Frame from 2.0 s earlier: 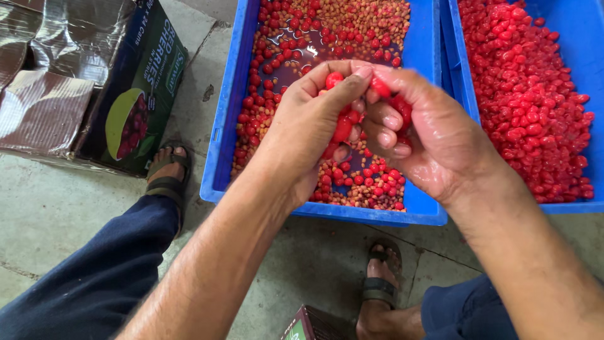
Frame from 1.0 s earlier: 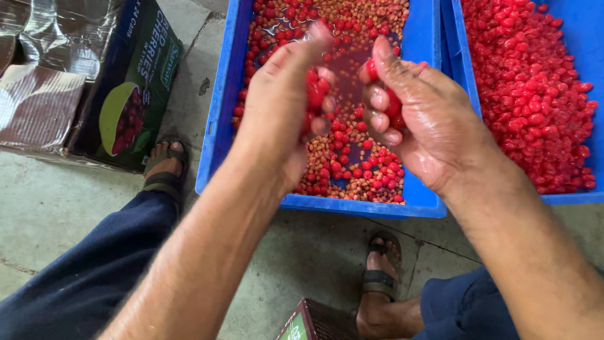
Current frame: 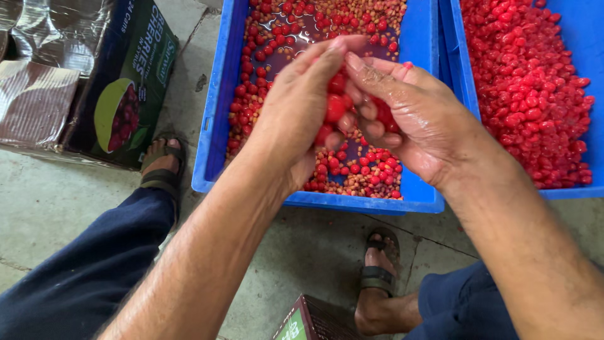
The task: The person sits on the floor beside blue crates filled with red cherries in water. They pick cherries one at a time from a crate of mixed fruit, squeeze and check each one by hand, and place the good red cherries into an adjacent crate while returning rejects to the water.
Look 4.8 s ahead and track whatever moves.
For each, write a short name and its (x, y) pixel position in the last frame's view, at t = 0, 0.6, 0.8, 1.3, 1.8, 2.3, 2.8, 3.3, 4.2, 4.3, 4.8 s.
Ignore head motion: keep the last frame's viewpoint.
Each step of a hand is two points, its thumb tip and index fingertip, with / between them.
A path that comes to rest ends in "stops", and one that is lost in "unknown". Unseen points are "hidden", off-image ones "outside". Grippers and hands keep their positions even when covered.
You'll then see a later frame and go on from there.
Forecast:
handful of red cherries: (335, 106) (337, 108) (334, 106) (331, 103) (338, 106) (314, 85) (342, 99) (317, 90) (325, 76) (327, 75) (338, 97)
handful of squeezed red cherries: (384, 113) (392, 104) (397, 99) (385, 103) (395, 104) (386, 107) (393, 104) (393, 92) (389, 99) (391, 98) (391, 112)
left hand: (339, 49)/(363, 42) (357, 60)/(365, 59) (356, 54)/(363, 55) (343, 47)/(363, 47) (358, 51)/(367, 59) (315, 31)/(323, 32) (360, 52)/(365, 60) (309, 53)/(337, 39) (363, 59)/(358, 70) (364, 62)/(358, 72) (345, 37)/(360, 56)
right hand: (360, 63)/(359, 88) (380, 43)/(366, 72) (378, 44)/(368, 68) (362, 51)/(345, 59) (384, 36)/(368, 67) (369, 44)/(358, 70) (382, 36)/(370, 77) (397, 20)/(391, 57) (378, 52)/(370, 53) (379, 56)/(366, 45) (364, 60)/(356, 73)

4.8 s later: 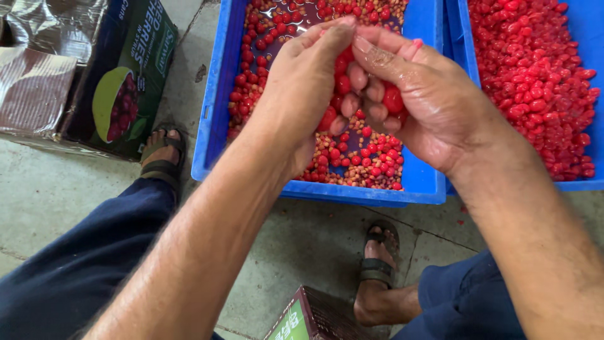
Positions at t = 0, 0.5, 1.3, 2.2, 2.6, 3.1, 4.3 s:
handful of red cherries: (340, 85) (333, 90) (340, 96) (316, 77) (330, 43) (333, 50) (330, 44)
handful of squeezed red cherries: (394, 100) (392, 88) (404, 70) (392, 91) (394, 86) (396, 87) (400, 83)
left hand: (347, 22)/(362, 42) (345, 28)/(358, 39) (369, 35)/(374, 52) outside/(344, 12) (352, 40)/(361, 39) (362, 34)/(369, 37) (330, 12)/(347, 30)
right hand: (366, 46)/(358, 60) (384, 16)/(360, 61) (406, 7)/(381, 27) (375, 22)/(369, 50) (390, 16)/(367, 51) (388, 35)/(368, 56) outside/(404, 48)

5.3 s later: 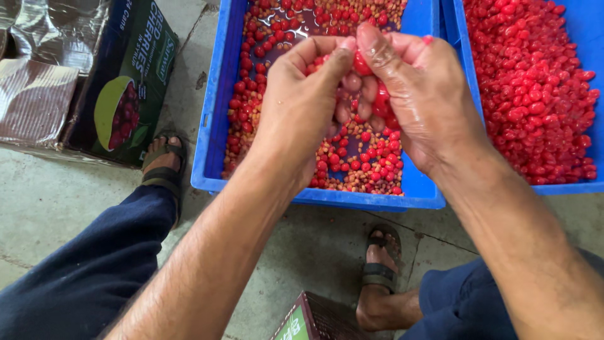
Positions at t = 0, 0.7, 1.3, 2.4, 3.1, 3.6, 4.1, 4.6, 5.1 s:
handful of red cherries: (318, 66) (312, 67) (307, 68) (311, 68) (320, 40) (338, 65) (315, 78) (313, 75) (311, 71)
handful of squeezed red cherries: (383, 104) (391, 84) (381, 108) (376, 109) (375, 121) (386, 107) (381, 111) (378, 120) (381, 122)
left hand: (351, 46)/(356, 57) (334, 45)/(346, 41) (350, 42)/(357, 47) (310, 31)/outside (341, 23)/(360, 8) (353, 68)/(359, 72) (335, 72)/(339, 71) (344, 59)/(354, 69) (350, 67)/(346, 93)
right hand: (373, 31)/(354, 69) (394, 36)/(369, 40) (370, 37)/(359, 69) (361, 48)/(346, 70) (357, 50)/(348, 77) (384, 29)/(367, 80) (371, 65)/(357, 68) (362, 55)/(347, 91) (374, 54)/(361, 101)

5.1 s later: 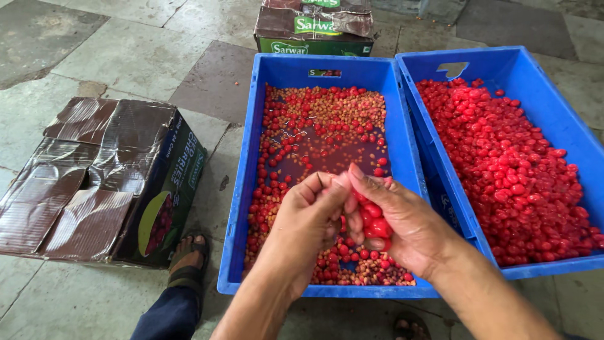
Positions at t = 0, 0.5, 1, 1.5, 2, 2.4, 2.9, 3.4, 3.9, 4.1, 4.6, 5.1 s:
handful of squeezed red cherries: (375, 223) (380, 216) (376, 220) (356, 202) (373, 219) (376, 207) (375, 218) (376, 233) (403, 197) (447, 177) hidden hidden
left hand: (342, 184)/(343, 202) (324, 185)/(332, 163) (335, 188)/(344, 172) (327, 185)/(340, 180) (340, 183)/(349, 183) (315, 180)/(326, 160) (347, 181)/(355, 183) (346, 172)/(357, 188) (328, 176)/(325, 187) (312, 175)/(321, 162) (259, 141)/(268, 142) (223, 170)/(224, 163)
right hand: (360, 172)/(356, 206) (358, 180)/(353, 191) (354, 184)/(347, 198) (333, 208)/(337, 194) (356, 183)/(351, 196) (365, 166)/(358, 188) (357, 174)/(347, 195) (354, 180)/(361, 218) (391, 150)/(388, 180) (446, 138)/(431, 155) (485, 156)/(504, 139) (270, 164)/(278, 148)

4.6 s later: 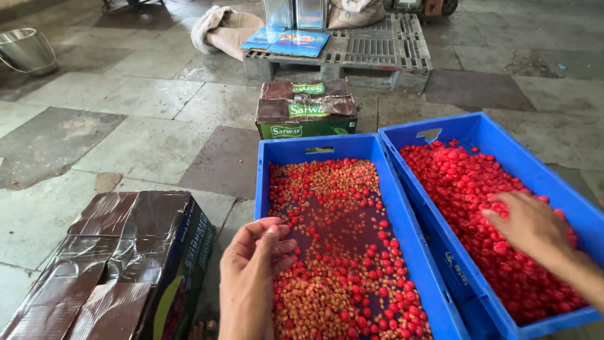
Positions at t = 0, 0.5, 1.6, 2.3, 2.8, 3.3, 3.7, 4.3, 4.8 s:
handful of whole red cherries: hidden hidden hidden hidden (364, 239) (345, 256) (338, 270) (327, 283) (334, 287)
left hand: (272, 225)/(279, 224) (235, 249)/(235, 242) (307, 269)/(304, 268) (318, 247)/(319, 246) (307, 228)/(333, 218) (314, 235)/(335, 217) (342, 247)/(345, 239) (343, 271)/(349, 267) (352, 274)/(358, 272)
right hand: (475, 210)/(489, 192) (278, 238)/(285, 221) (351, 252)/(359, 242) (343, 285)/(338, 268) (381, 206)/(366, 213) (353, 187)/(347, 192) (365, 251)/(362, 267) (355, 269)/(354, 288) (358, 261)/(353, 286)

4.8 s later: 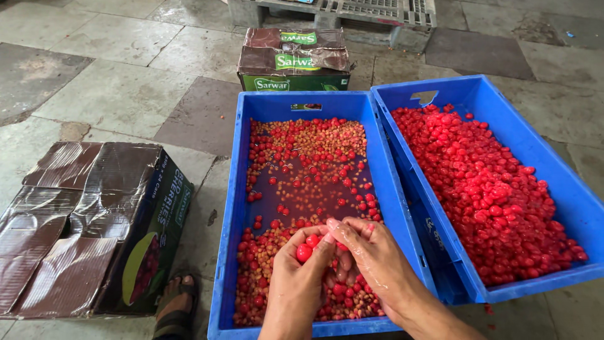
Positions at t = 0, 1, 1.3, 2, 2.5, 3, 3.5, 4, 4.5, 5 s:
handful of whole red cherries: (310, 248) (292, 244) (314, 261) (305, 246) (314, 259) (308, 255) (307, 247) (307, 257) (301, 246) (302, 240)
left hand: (329, 236)/(336, 234) (309, 227)/(316, 226) (320, 230)/(336, 224) (323, 231)/(331, 230) (318, 226)/(331, 218) (314, 226)/(327, 225) (322, 230)/(329, 229) (306, 226)/(326, 211) (316, 225)/(322, 219) (326, 227)/(332, 228)
right hand: (336, 223)/(329, 248) (356, 217)/(345, 221) (328, 231)/(317, 237) (337, 219)/(335, 250) (332, 228)/(319, 232) (334, 218)/(332, 235) (344, 224)/(342, 240) (337, 217)/(333, 224) (330, 219)/(329, 243) (338, 212)/(337, 238)

